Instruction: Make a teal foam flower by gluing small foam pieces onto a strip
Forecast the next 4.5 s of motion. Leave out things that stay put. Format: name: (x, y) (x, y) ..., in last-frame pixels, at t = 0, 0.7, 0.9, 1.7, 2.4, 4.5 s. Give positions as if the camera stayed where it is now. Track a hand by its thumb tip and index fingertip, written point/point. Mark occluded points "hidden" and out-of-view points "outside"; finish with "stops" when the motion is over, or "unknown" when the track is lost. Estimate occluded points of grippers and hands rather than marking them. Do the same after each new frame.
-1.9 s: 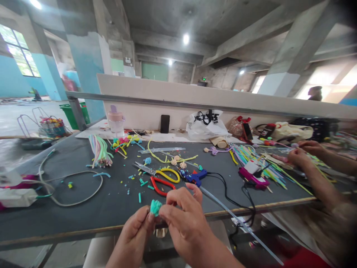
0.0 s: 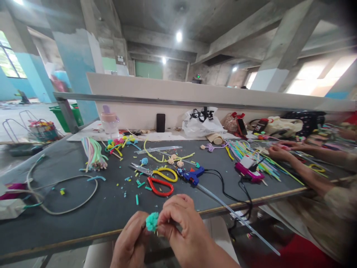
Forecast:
teal foam flower: (152, 222) (151, 218) (150, 217) (152, 218) (153, 219) (149, 234)
right hand: (160, 217)/(162, 226) (161, 214)/(160, 221) (161, 213)/(159, 221) (161, 223)/(156, 231) (164, 217)/(161, 227) (158, 229)/(159, 244)

